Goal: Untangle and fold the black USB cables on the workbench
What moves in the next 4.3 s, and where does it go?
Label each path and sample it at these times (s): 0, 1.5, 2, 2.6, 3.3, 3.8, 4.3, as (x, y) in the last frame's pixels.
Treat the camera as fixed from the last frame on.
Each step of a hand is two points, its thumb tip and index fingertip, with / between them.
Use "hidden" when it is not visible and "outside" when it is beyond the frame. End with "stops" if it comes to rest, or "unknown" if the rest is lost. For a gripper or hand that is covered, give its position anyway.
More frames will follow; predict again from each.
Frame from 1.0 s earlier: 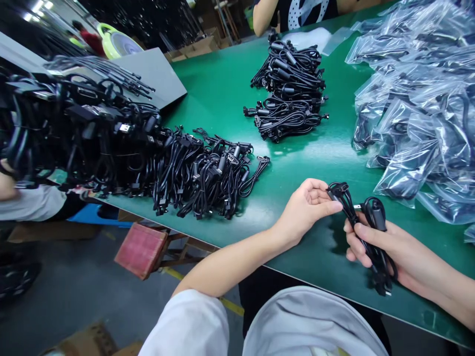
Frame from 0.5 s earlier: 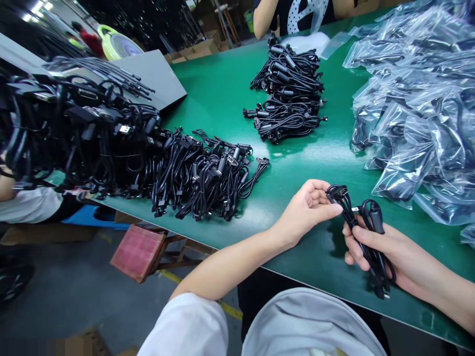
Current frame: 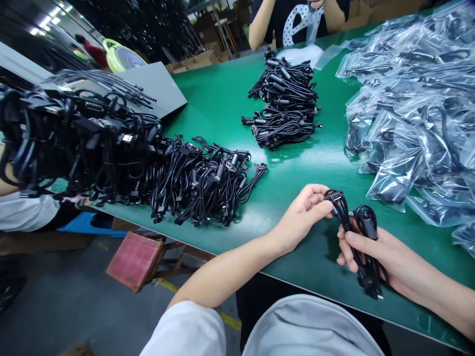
bunch of folded black USB cables: (362, 243) (359, 244) (395, 206) (390, 208) (389, 227) (388, 241) (369, 251)
folded black USB cable: (252, 182) (252, 182) (252, 182) (252, 182) (259, 171) (307, 215) (338, 236)
left hand: (338, 201)/(331, 196) (347, 211)/(341, 200) (363, 244)/(346, 230) (361, 234)/(349, 233) (274, 179)/(266, 165) (320, 205)/(309, 192) (350, 218)/(331, 202)
right hand: (342, 232)/(338, 240) (346, 231)/(336, 229) (383, 188)/(378, 193) (380, 188)/(372, 197) unknown

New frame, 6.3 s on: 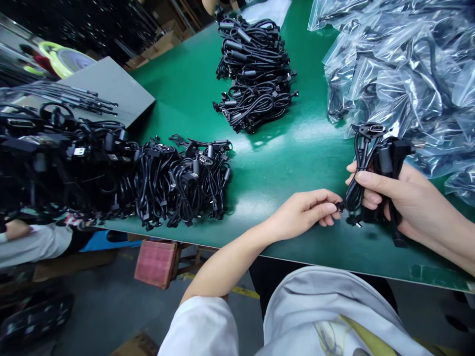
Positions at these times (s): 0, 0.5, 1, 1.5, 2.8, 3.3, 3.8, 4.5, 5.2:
bunch of folded black USB cables: (377, 178) (382, 174) (376, 180) (368, 204) hidden hidden (358, 201) stops
folded black USB cable: (361, 173) (366, 168) (363, 174) (350, 206) hidden hidden hidden hidden hidden
folded black USB cable: hidden hidden hidden hidden hidden (202, 168) (303, 197) (325, 201) (328, 203)
left hand: (345, 206)/(341, 211) (346, 206)/(339, 210) (352, 222)/(333, 216) (325, 179)/(324, 180) (257, 176)/(255, 163) (202, 184)/(203, 161) (311, 170)/(293, 154) (326, 182)/(309, 169) (320, 180)/(315, 166)
right hand: (351, 172)/(348, 172) (355, 174)/(350, 170) (355, 176)/(344, 166) (347, 210)/(330, 204) unknown

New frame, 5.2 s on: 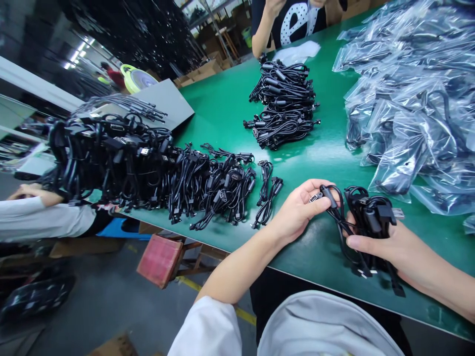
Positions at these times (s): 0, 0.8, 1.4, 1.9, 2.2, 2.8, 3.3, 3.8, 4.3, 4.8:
bunch of folded black USB cables: (373, 229) (375, 231) (376, 230) (412, 197) (407, 201) (391, 201) (377, 220) (366, 228) stops
folded black USB cable: (341, 223) (343, 226) (345, 222) (380, 188) (374, 191) (368, 199) (358, 213) hidden hidden hidden
folded black USB cable: (268, 202) (268, 202) (268, 202) (268, 202) (268, 202) (275, 197) (283, 191) (338, 211) (337, 216) (336, 218)
left hand: (337, 201)/(332, 188) (339, 212)/(337, 193) (340, 213)/(345, 181) (377, 257)/(353, 226) (370, 238)/(359, 239) (308, 188)/(310, 189) (284, 184)/(282, 180) (320, 192)/(312, 182) (329, 201)/(324, 198) (328, 202)/(324, 200)
right hand: (346, 240)/(347, 229) (343, 242)/(349, 232) (349, 239)/(347, 223) (377, 194)/(387, 187) (373, 196)/(383, 189) (367, 201)/(368, 191) (355, 222)/(345, 211) (345, 233)/(343, 221) (340, 232)/(342, 219) (341, 235)/(345, 232)

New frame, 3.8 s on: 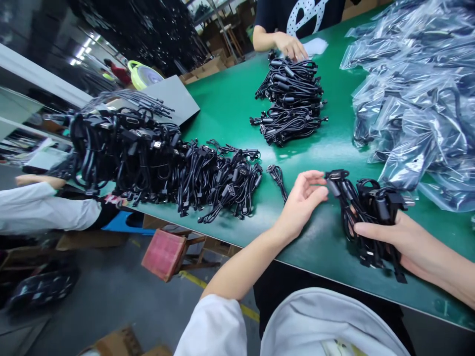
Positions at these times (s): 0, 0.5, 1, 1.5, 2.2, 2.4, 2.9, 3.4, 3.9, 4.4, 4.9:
bunch of folded black USB cables: (373, 222) (371, 223) (368, 225) (369, 225) (398, 202) (401, 200) (406, 200) (402, 207) (316, 112) (279, 76) hidden
folded black USB cable: (346, 206) (345, 210) (344, 212) (344, 212) (363, 206) (362, 205) (366, 202) (367, 208) hidden hidden hidden
folded black USB cable: (278, 182) (278, 182) (278, 182) (278, 182) (278, 182) (278, 182) (278, 182) (278, 182) (266, 164) (267, 165) (272, 167)
left hand: (329, 187)/(320, 178) (339, 195)/(332, 193) (338, 196)/(332, 195) (337, 196)/(332, 197) (375, 262)/(351, 224) (379, 260)/(353, 221) (372, 261)/(371, 220) (355, 243)/(357, 210) (286, 185)/(276, 169) (271, 185)/(277, 172) (284, 181)/(282, 160)
right hand: (353, 227)/(350, 216) (348, 226)/(348, 215) (348, 229)/(352, 227) (351, 228)/(352, 227) (369, 198)/(372, 195) (373, 197)/(376, 192) (375, 197)/(377, 193) (374, 199)/(375, 197) (314, 134)/(321, 122) (269, 84)/(278, 55) unknown

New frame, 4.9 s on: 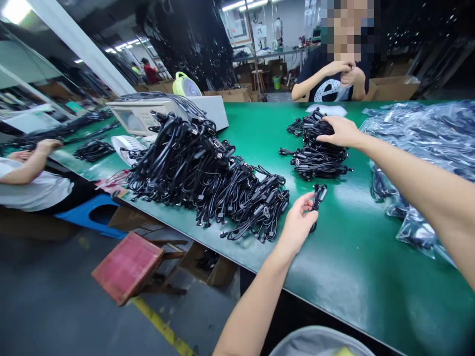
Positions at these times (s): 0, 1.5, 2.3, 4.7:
folded black USB cable: (317, 203) (367, 245) (378, 267) (396, 265)
left hand: (317, 215)/(315, 196) (367, 242)/(357, 237) (364, 238)/(352, 229) (323, 236)/(309, 224)

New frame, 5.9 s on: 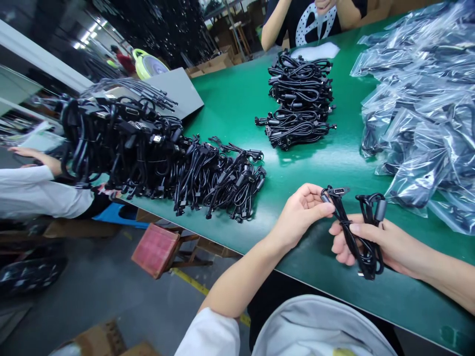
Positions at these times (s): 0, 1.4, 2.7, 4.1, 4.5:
folded black USB cable: (373, 231) (420, 204) hidden (368, 219) (371, 221)
folded black USB cable: (347, 227) (391, 206) hidden hidden hidden
folded black USB cable: hidden hidden (215, 185) (338, 210) (338, 214)
left hand: (340, 207)/(325, 198) (353, 229)/(344, 221) (225, 178)/(222, 171) (334, 194)/(324, 188) (331, 192)/(328, 184)
right hand: (345, 224)/(333, 234) (376, 211)/(385, 212) unknown

